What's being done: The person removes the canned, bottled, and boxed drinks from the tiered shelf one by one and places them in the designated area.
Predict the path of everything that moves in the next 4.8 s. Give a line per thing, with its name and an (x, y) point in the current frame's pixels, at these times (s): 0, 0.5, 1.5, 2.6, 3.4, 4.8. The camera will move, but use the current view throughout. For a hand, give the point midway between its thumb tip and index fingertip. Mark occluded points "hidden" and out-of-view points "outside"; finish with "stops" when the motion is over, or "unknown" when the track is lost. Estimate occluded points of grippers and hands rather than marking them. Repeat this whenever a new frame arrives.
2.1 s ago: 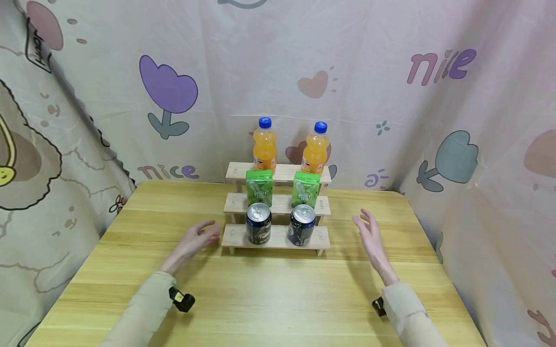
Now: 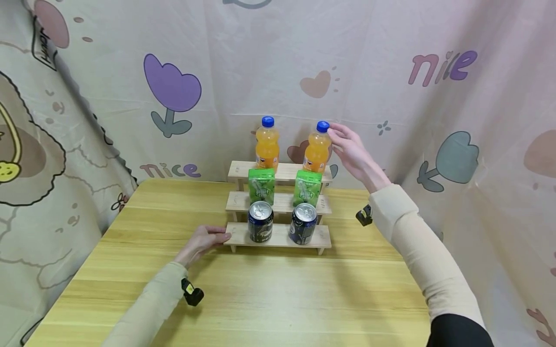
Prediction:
orange soda bottle with blue cap: (317, 150) (318, 151) (318, 151) (341, 150) (371, 176) (373, 203)
right hand: (324, 126) (317, 127) (314, 126) (345, 124) (376, 153) (377, 186)

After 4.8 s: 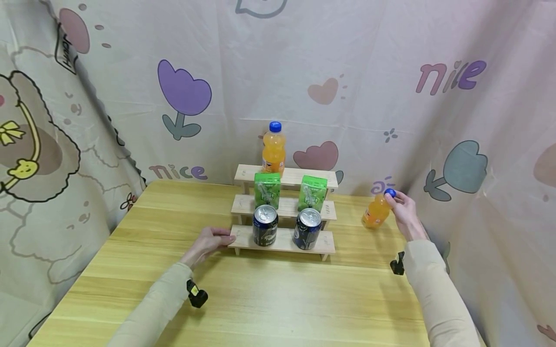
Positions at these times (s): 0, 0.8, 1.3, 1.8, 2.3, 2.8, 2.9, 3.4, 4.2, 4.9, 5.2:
orange soda bottle with blue cap: (274, 150) (274, 150) (274, 150) (274, 150) (274, 150) (274, 150) (274, 150) (274, 151) (274, 150) (282, 142) (303, 141)
right hand: (383, 192) (385, 192) (389, 177) (358, 161) (312, 143) (284, 133) (280, 132) (267, 128) (263, 126) (276, 117) (299, 113)

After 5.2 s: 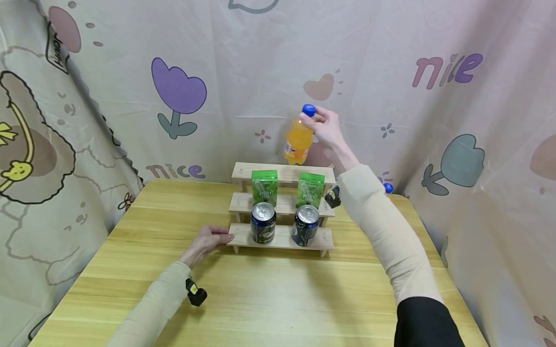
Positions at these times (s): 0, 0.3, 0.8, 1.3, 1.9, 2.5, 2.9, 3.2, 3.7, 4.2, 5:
orange soda bottle with blue cap: (300, 138) (324, 139) (350, 151) (355, 172) (353, 193) (351, 202) stops
right hand: (296, 110) (323, 113) (349, 126) (353, 151) (354, 175) (353, 185) (353, 185) (355, 185) (356, 181) (335, 178) (309, 181)

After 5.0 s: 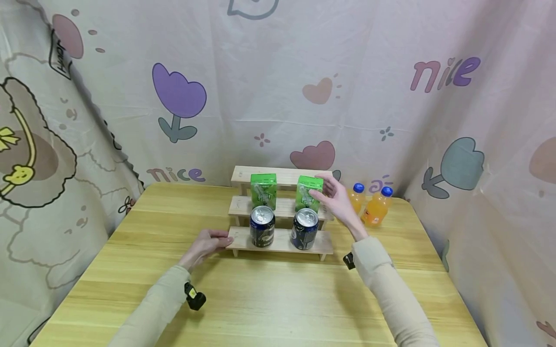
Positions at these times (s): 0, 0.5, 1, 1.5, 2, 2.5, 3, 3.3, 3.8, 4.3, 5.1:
green drink carton: (308, 194) (308, 194) (311, 193) (322, 195) (346, 202) (372, 214) (377, 225) (378, 226) (380, 231) stops
right hand: (308, 184) (307, 185) (311, 183) (324, 184) (351, 190) (378, 202) (379, 212) (380, 214) (382, 218) (390, 217) (391, 218)

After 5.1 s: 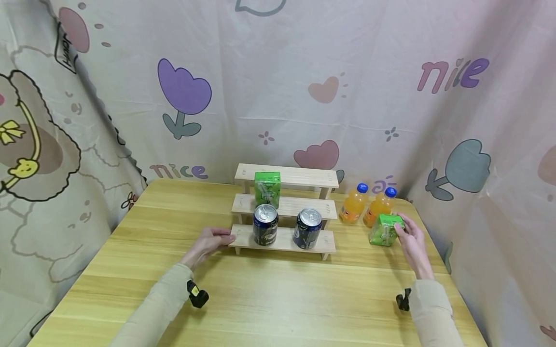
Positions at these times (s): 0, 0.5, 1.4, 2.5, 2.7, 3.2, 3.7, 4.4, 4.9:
green drink carton: (268, 189) (268, 189) (268, 189) (268, 189) (268, 189) (267, 190) (267, 189) (271, 189) (287, 184)
right hand: (394, 219) (399, 218) (344, 194) (281, 180) (276, 178) (270, 178) (264, 182) (271, 180) (291, 176)

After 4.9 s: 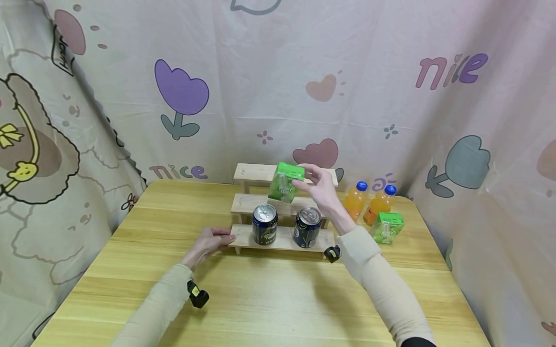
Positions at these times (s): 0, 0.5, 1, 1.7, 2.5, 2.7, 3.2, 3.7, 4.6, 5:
green drink carton: (286, 183) (315, 181) (345, 188) (360, 206) (352, 223) stops
right hand: (290, 175) (323, 175) (355, 182) (368, 199) (356, 213) (355, 214) (362, 214) (365, 214) (366, 204) (344, 208)

